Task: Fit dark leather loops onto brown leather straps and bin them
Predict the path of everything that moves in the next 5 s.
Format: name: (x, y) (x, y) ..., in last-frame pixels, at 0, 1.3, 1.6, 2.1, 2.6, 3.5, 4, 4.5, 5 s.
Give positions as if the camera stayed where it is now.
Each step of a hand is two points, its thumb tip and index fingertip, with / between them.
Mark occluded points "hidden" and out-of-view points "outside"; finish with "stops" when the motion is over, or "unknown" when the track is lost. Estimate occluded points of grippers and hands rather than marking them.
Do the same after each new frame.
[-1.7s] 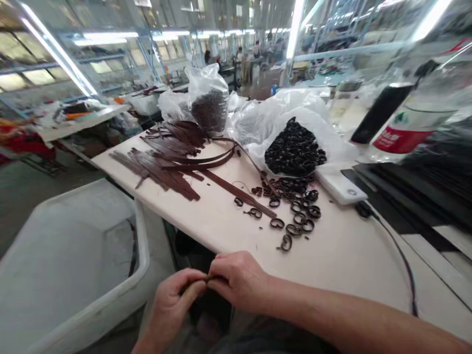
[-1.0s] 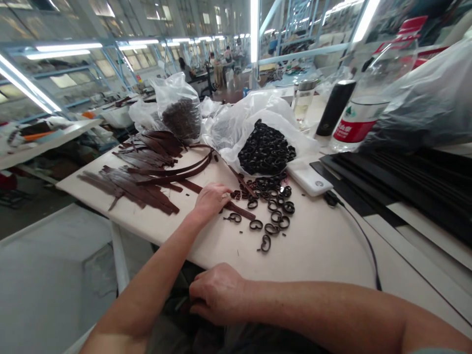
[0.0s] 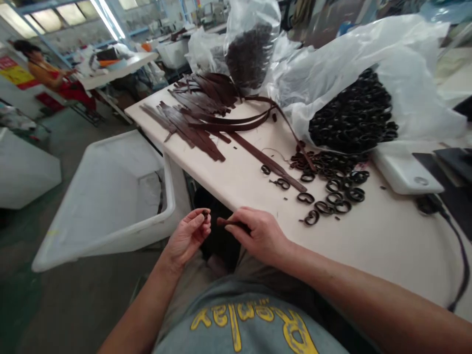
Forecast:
brown leather strap: (230, 223) (234, 223) (233, 223) (231, 228) (231, 231) (214, 236) (213, 236) (208, 236) (205, 239)
small dark leather loop: (206, 214) (223, 229) (215, 224) (218, 226) (219, 229) (204, 232) hidden hidden hidden
left hand: (205, 217)/(207, 211) (225, 237)/(221, 234) (213, 226)/(211, 225) (215, 231)/(214, 230) (217, 232)/(213, 226) (203, 235)/(204, 227) (213, 240)/(216, 233) (195, 232)/(194, 226) (214, 248)/(215, 236)
right hand: (229, 226)/(230, 230) (228, 224)/(227, 227) (229, 224)/(230, 227) (229, 230)/(228, 232) (226, 233)/(226, 237) (221, 244)/(226, 245) (217, 246)/(225, 249) (220, 252)/(228, 247) (221, 251)/(229, 254)

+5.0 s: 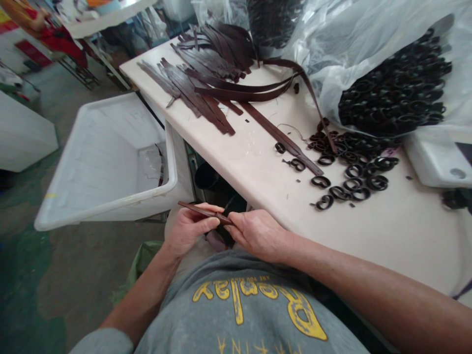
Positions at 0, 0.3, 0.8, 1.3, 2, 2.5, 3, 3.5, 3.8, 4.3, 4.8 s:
brown leather strap: (209, 213) (206, 210) (202, 204) (354, 114) outside outside outside outside outside outside outside
clear plastic sleeve: hidden hidden hidden (287, 205) (438, 240) outside outside outside outside outside outside
left hand: (219, 223)/(220, 212) (223, 217)/(225, 210) (216, 219)/(221, 203) (288, 238)/(289, 231) (268, 238)/(263, 237) (298, 254)/(295, 254) (360, 282)/(335, 280) (315, 254)/(314, 249) (328, 242)/(311, 239) (327, 225)/(313, 228) (308, 218)/(301, 229)
right hand: (225, 226)/(232, 230) (223, 221)/(231, 225) (222, 221)/(227, 224) (350, 148)/(322, 149) outside outside (436, 275)/(413, 270) outside unknown

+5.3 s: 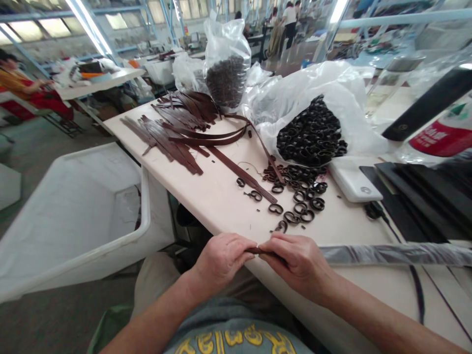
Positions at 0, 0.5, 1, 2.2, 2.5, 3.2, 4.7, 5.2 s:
brown leather strap: (369, 255) (371, 252) (403, 250) (421, 250) (434, 258) (434, 270) (394, 291) (384, 285)
clear plastic sleeve: (395, 255) (407, 252) (411, 249) (446, 252) (445, 259) (444, 272) (427, 301) (413, 295)
small dark leather loop: hidden hidden hidden (256, 202) (263, 215) (272, 231) (265, 236) (252, 229)
left hand: (254, 255)/(259, 251) (226, 208)/(217, 185) (222, 176)/(217, 183) (259, 203)/(256, 201) (264, 215)/(262, 212) (271, 234)/(269, 224) (261, 238)/(261, 227) (250, 232)/(250, 221)
right hand: (264, 254)/(260, 256) (268, 241)/(266, 244) (268, 245)/(268, 247) (287, 220)/(284, 220) (282, 225)/(278, 226) (278, 234)/(277, 239) (265, 241)/(273, 243) (268, 241)/(277, 242)

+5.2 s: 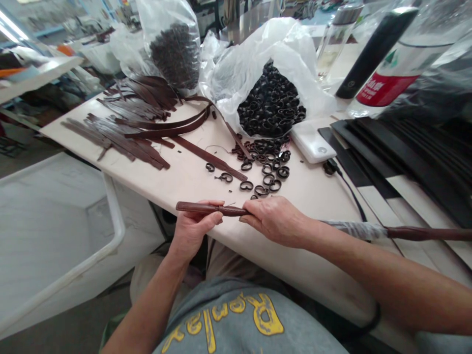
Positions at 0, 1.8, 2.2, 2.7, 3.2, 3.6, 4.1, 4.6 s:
brown leather strap: (336, 228) hidden hidden (104, 226) stops
brown leather strap: (209, 157) (209, 157) (209, 157) (209, 157) (204, 152) (207, 156) (268, 171) (329, 200)
right hand: (240, 217)/(249, 216) (252, 199)/(253, 200) (253, 183)/(250, 184) (240, 170)/(239, 169) (234, 166)/(237, 167) (233, 165)/(240, 168) unknown

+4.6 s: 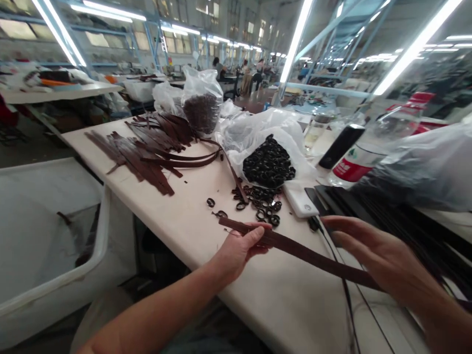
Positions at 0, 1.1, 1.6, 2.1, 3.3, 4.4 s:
brown leather strap: (310, 256) (329, 255) (249, 226) (242, 227) (343, 259) (353, 276)
left hand: (267, 228)/(269, 228) (256, 224)/(260, 240) (257, 226)/(265, 241) (252, 228)/(260, 241) (250, 235)/(245, 235) (247, 228)/(244, 224)

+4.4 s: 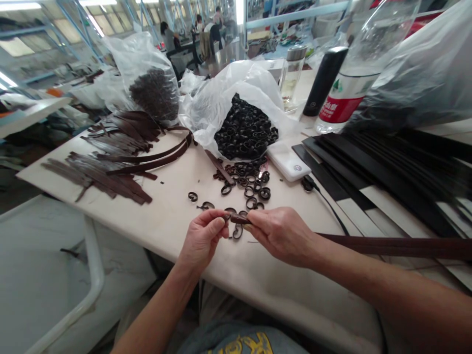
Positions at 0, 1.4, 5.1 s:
brown leather strap: (354, 245) (363, 254) (262, 125)
small dark leather loop: (227, 217) (224, 228) hidden
left hand: (225, 219)/(225, 214) (225, 233)/(222, 223) (201, 129)/(199, 127)
right hand: (245, 224)/(253, 231) (238, 242)/(247, 234) (249, 146)/(254, 147)

